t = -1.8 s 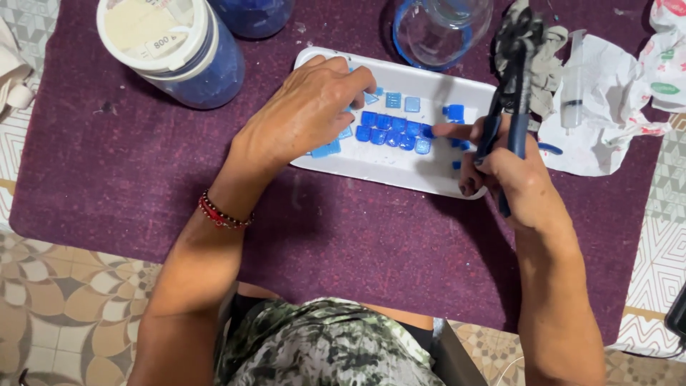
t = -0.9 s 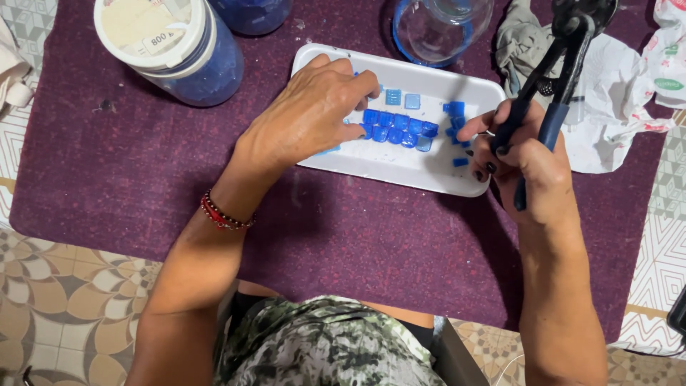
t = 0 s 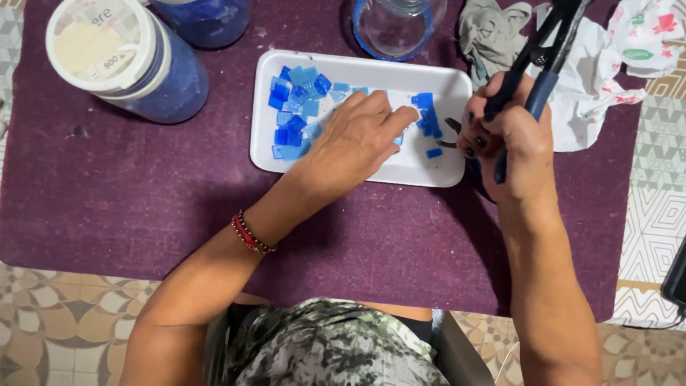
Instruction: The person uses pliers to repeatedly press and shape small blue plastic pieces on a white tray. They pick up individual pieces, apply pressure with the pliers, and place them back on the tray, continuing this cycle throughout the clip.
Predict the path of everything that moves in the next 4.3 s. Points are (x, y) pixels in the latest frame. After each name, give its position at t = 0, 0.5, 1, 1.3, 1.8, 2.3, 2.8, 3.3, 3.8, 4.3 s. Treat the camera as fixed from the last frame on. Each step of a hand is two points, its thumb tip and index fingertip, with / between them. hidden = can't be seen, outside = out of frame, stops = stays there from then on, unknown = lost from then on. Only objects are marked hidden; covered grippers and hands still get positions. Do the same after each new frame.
black wheeled tile nippers with blue grips: (536, 59) (535, 61) (532, 61) (535, 62) (498, 71) (439, 100) (447, 95) (484, 79) (430, 107) (419, 116)
pale blue rounded mosaic tile: (399, 139) hidden hidden hidden (391, 99) stops
dark blue square mosaic tile: (281, 90) (281, 90) (281, 90) (281, 90) (284, 89) (286, 89) (289, 88) (313, 73) (354, 85) (344, 83)
left hand: (393, 145)/(406, 122) (398, 125)/(407, 121) (386, 67)/(402, 91) (383, 79)/(406, 73) (276, 59)/(280, 20) (262, 94)/(279, 60) (292, 95)/(286, 62) (305, 65)/(308, 66) (353, 96)/(328, 44) (346, 89)/(341, 70)
right hand: (492, 129)/(493, 97) (492, 126)/(491, 99) (490, 129)/(488, 99) (491, 128)/(491, 101) (470, 153)/(460, 116) (431, 178)/(415, 141) (436, 169)/(426, 136) (468, 154)/(455, 120) (438, 176)/(412, 151) (422, 179)/(397, 158)

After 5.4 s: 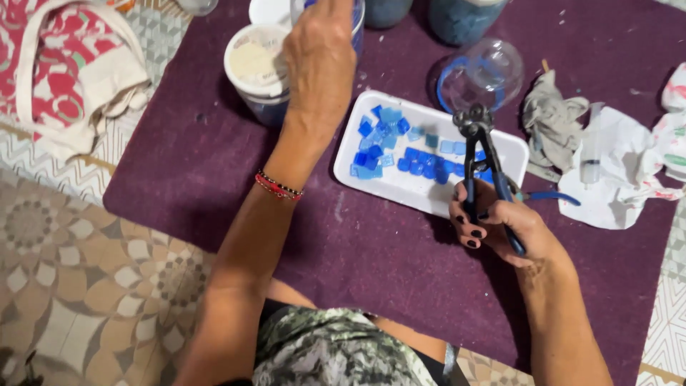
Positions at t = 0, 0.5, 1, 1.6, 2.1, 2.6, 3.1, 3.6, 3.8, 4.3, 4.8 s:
black wheeled tile nippers with blue grips: (481, 166) (478, 168) (467, 171) (458, 175) (447, 178) (445, 179) (448, 177) (442, 181) stops
blue square mosaic tile: (366, 129) (401, 129) (437, 128) (426, 131) (423, 128) (421, 133) (421, 114) (423, 134) stops
left hand: (323, 32)/(345, 7) (353, 121)/(356, 125) (432, 139)/(437, 118) (427, 137)/(434, 113) (424, 124)/(425, 120) (417, 145)/(435, 126) (426, 125)/(420, 96) (422, 137)/(426, 128) (420, 138)/(425, 128) stops
right hand: (488, 224)/(461, 199) (483, 228)/(461, 202) (472, 231)/(451, 208) (466, 236)/(439, 209) (451, 244)/(423, 212) (452, 244)/(421, 213) (456, 242)/(426, 213) (444, 248)/(417, 214) (443, 246)/(417, 214) (438, 242)/(419, 216) (430, 238)/(419, 216)

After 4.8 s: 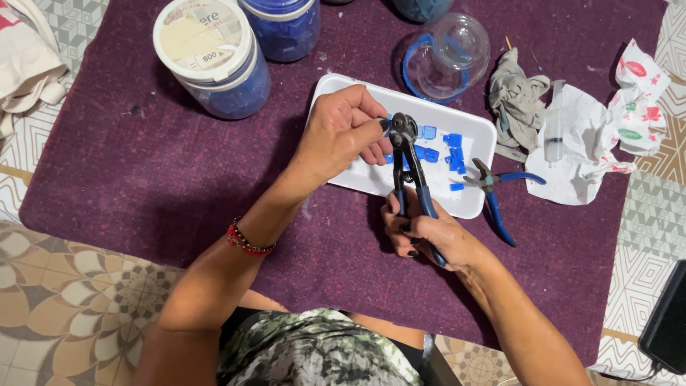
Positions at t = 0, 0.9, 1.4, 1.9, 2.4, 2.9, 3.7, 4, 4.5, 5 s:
left hand: (384, 129)/(391, 121) (378, 129)/(386, 119) (379, 132)/(387, 121) (378, 132)/(388, 120) (379, 132)/(388, 121) (380, 129)/(392, 118) (380, 130)/(391, 118) (381, 128)/(391, 117) (386, 121)/(399, 109) (382, 128)/(393, 114)
right hand: (404, 232)/(391, 210) (405, 233)/(395, 213) (414, 243)/(386, 210) (409, 244)/(380, 212) (407, 237)/(388, 213) (419, 244)/(386, 213) (417, 250)/(380, 216) (417, 247)/(385, 216) (423, 235)/(395, 206) (424, 233)/(393, 204)

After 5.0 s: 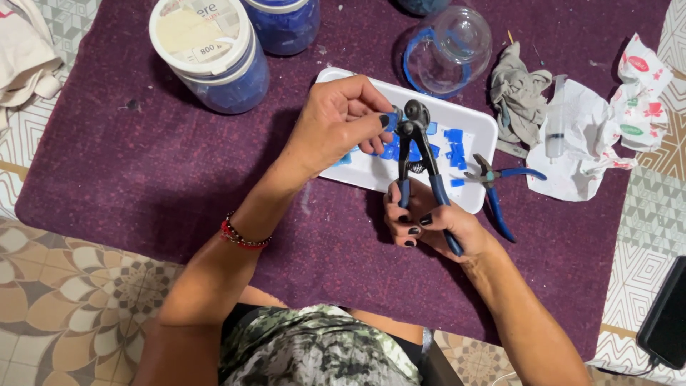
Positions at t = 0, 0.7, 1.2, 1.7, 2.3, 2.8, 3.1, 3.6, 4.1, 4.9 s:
black wheeled tile nippers with blue grips: (417, 162) (407, 170) stops
right hand: (425, 230)/(393, 200) (420, 241)/(385, 206) (416, 237)/(389, 208) (417, 236)/(390, 206) (420, 235)/(398, 207) (417, 240)/(382, 206) stops

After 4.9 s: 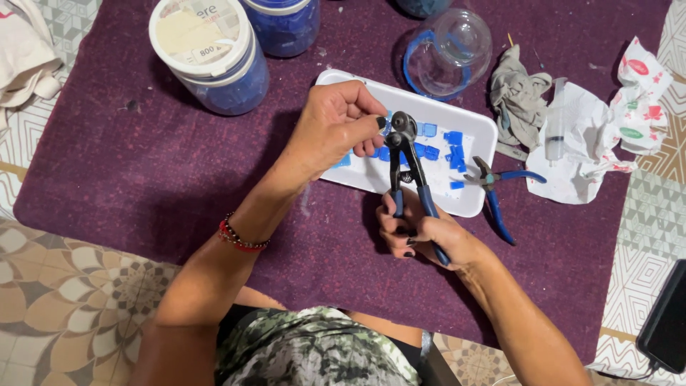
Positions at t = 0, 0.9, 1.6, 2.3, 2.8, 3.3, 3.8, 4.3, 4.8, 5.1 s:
black wheeled tile nippers with blue grips: (406, 172) (408, 171) (408, 171) (408, 172) (421, 165) (425, 164) (415, 170) stops
blue square mosaic tile: (386, 124) (390, 123) (389, 123) (390, 123) (387, 110) (379, 96) (391, 118) stops
left hand: (380, 124)/(387, 114) (384, 123)/(389, 114) (385, 122)/(388, 115) (383, 121)/(389, 114) (382, 117)/(391, 96) (383, 103)/(383, 99) (384, 124)/(406, 106) (380, 127)/(403, 103) stops
right hand: (413, 243)/(389, 210) (413, 240)/(387, 208) (413, 241)/(388, 207) (409, 242)/(384, 209) (423, 237)/(397, 200) (432, 234)/(404, 203) (425, 245)/(389, 208) (419, 246)/(385, 210) (411, 237)/(392, 209) (410, 234)/(393, 207)

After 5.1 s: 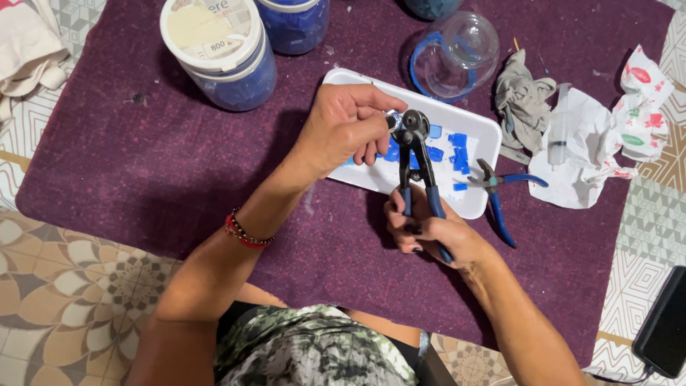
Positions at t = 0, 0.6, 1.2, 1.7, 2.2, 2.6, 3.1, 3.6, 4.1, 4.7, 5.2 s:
black wheeled tile nippers with blue grips: (415, 172) (427, 162) (441, 157) (421, 166) (418, 170) stops
blue square mosaic tile: (394, 119) (389, 104) (399, 107) (397, 114) stops
left hand: (383, 126)/(405, 105) (390, 110)/(397, 100) (400, 115)/(403, 107) (398, 121)/(394, 105) (397, 124)/(396, 110) (396, 124)/(396, 110) (394, 124)/(396, 113) (387, 127)/(395, 112) (388, 126)/(394, 111) stops
right hand: (413, 234)/(396, 207) (434, 229)/(408, 203) (440, 220)/(416, 196) (425, 235)/(397, 202) (419, 238)/(394, 205) (413, 232)/(396, 207) (420, 235)/(398, 206) (418, 236)/(396, 207) (418, 239)/(394, 207) (410, 230)/(392, 206) (415, 232)/(394, 204)

